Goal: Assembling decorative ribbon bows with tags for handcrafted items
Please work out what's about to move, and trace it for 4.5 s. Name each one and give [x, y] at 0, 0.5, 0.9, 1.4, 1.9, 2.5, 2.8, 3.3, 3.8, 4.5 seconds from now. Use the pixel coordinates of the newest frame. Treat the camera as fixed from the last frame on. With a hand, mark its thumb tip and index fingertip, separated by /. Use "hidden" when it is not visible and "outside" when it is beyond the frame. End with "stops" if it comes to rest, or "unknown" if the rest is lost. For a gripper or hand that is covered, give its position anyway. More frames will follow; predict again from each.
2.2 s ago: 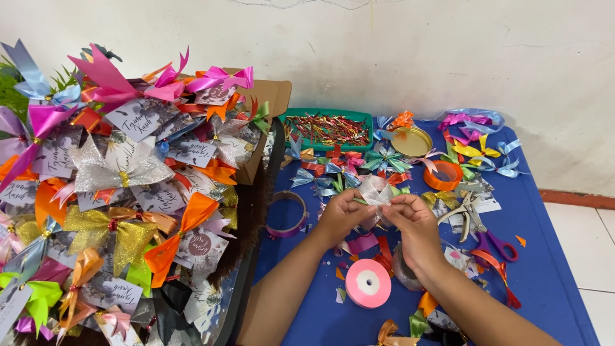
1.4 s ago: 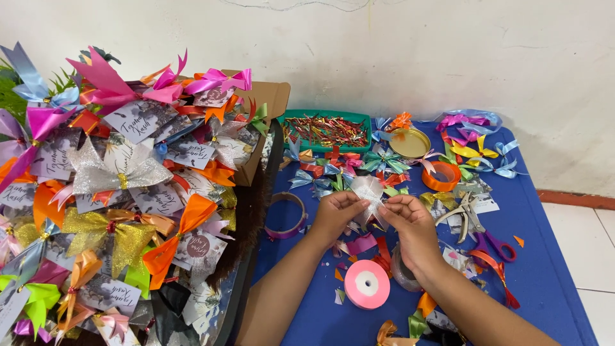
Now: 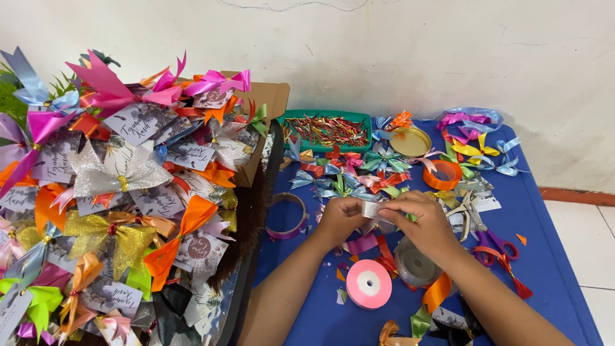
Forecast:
silver glitter ribbon bow: [375, 213] [373, 220] [372, 226] [376, 226] [380, 217] [379, 217] [380, 215] [350, 191] [356, 193] [373, 209]
red metallic twist tie: hidden hidden hidden hidden hidden hidden hidden hidden [374, 215] [377, 199]
left hand: [374, 214]/[376, 207] [377, 219]/[381, 213] [379, 221]/[383, 216] [375, 220]/[384, 216] [375, 208]/[373, 210] [377, 212]/[376, 205] [377, 212]/[375, 204] [344, 184]/[342, 181] [347, 186]/[344, 184] [374, 202]/[375, 196]
right hand: [383, 210]/[380, 207] [381, 223]/[382, 214] [379, 229]/[382, 228] [381, 225]/[384, 226] [382, 224]/[379, 209] [385, 213]/[381, 208] [383, 213]/[382, 203] [386, 229]/[381, 221] [379, 219]/[377, 218] [383, 212]/[382, 200]

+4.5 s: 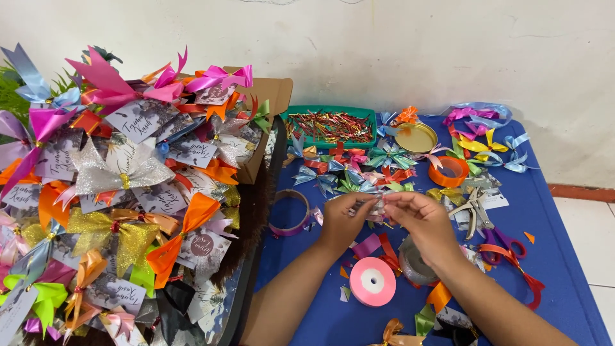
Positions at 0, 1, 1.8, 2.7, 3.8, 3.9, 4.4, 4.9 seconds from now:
silver glitter ribbon bow: [376, 207] [377, 201] [379, 200] [381, 201] [398, 231] [397, 230] [398, 230] [387, 217]
red metallic twist tie: [381, 196] [373, 204] [377, 201] [374, 196] [392, 224] [392, 224] [392, 224] [387, 208]
left hand: [377, 199]/[378, 193] [369, 198]/[372, 190] [374, 194]/[374, 185] [370, 196]/[373, 190] [387, 230]/[393, 225] [388, 229]/[393, 225] [390, 228]/[397, 226] [383, 219]/[388, 215]
right hand: [386, 209]/[385, 198] [377, 218]/[380, 210] [384, 212]/[385, 203] [385, 212]/[383, 204] [397, 217]/[391, 210] [398, 217]/[393, 210] [398, 213]/[394, 207] [392, 212]/[397, 206]

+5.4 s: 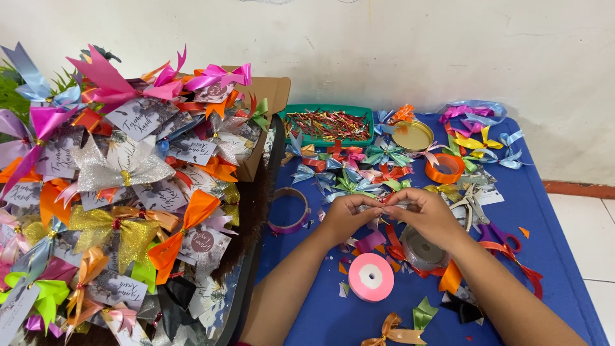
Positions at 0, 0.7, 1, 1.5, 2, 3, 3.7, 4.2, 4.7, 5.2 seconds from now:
left hand: [379, 213]/[384, 203] [380, 208]/[379, 197] [379, 208]/[377, 196] [378, 208]/[374, 197] [377, 209]/[368, 196] [376, 212]/[375, 203] [376, 211]/[376, 203] [378, 212]/[379, 203] [382, 214]/[384, 206] [386, 218]/[386, 209]

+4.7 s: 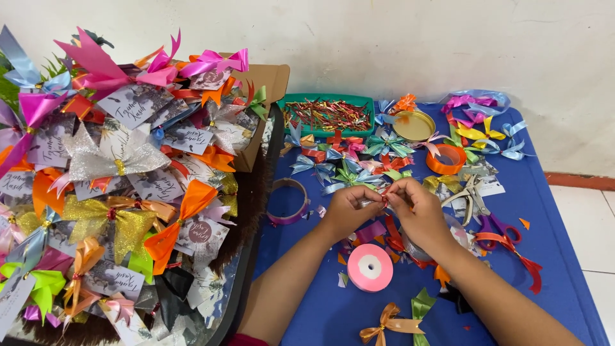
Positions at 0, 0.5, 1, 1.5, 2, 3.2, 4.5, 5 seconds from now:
silver glitter ribbon bow: [383, 208] [386, 209] [386, 212] [394, 217] [400, 218] [380, 192] [389, 194] [375, 190]
red metallic twist tie: [384, 198] [386, 199] [385, 201] [388, 205] [393, 206] [372, 187] [381, 194] [369, 191]
left hand: [383, 205]/[385, 197] [387, 209]/[386, 199] [383, 213]/[383, 204] [386, 214]/[387, 211] [390, 207]/[392, 208] [373, 189]/[367, 186] [378, 195]/[383, 190] [368, 188]/[364, 183]
right hand: [389, 195]/[388, 196] [391, 196]/[389, 197] [392, 194]/[390, 194] [389, 198]/[388, 197] [394, 200]/[393, 198] [376, 205]/[374, 191] [379, 204]/[378, 199] [389, 200]/[383, 192]

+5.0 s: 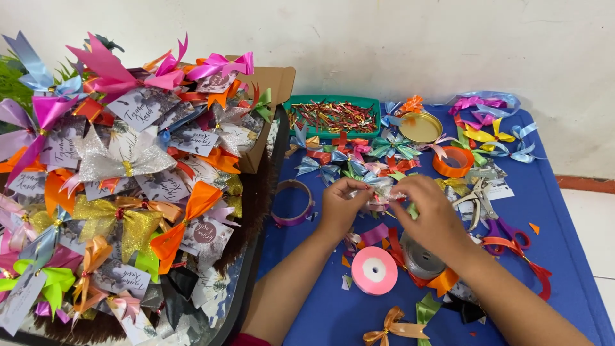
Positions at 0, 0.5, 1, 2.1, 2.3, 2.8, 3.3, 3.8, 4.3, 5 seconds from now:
silver glitter ribbon bow: [379, 192] [376, 204] [384, 207] [385, 208] [389, 212] [402, 219] [394, 214] [391, 211] [399, 222] [383, 200]
red metallic twist tie: [373, 193] [383, 200] [389, 201] [388, 204] [389, 207] [392, 206] [393, 202] [392, 201] [388, 198] [383, 194]
left hand: [372, 190]/[368, 185] [385, 205]/[380, 197] [390, 206]/[379, 199] [389, 213]/[374, 197] [391, 213]/[379, 201] [387, 210]/[387, 217] [393, 212]/[387, 203] [392, 209]/[378, 190] [392, 213]/[398, 212] [383, 199]/[375, 188]

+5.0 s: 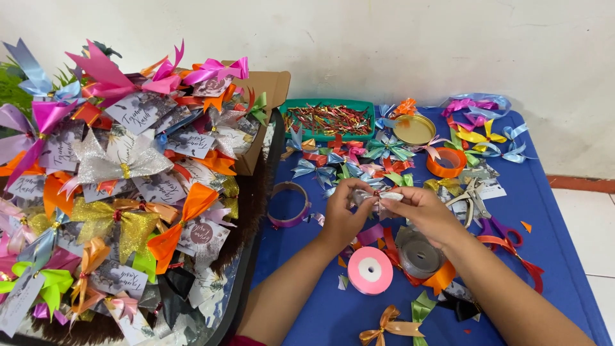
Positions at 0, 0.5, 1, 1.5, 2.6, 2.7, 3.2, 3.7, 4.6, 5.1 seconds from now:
left hand: [377, 199]/[369, 189] [378, 202]/[378, 195] [376, 203]/[373, 201] [370, 201]/[370, 199] [368, 192]/[367, 179] [378, 199]/[372, 183] [376, 202]/[373, 194] [378, 201]/[378, 198] [385, 206]/[391, 203] [381, 204]/[382, 198]
right hand: [381, 202]/[376, 200] [383, 200]/[377, 200] [379, 203]/[374, 203] [379, 201]/[375, 201] [391, 192]/[389, 187] [390, 194]/[388, 189] [385, 199]/[381, 190] [384, 201]/[380, 195] [389, 210]/[389, 215] [387, 206]/[383, 202]

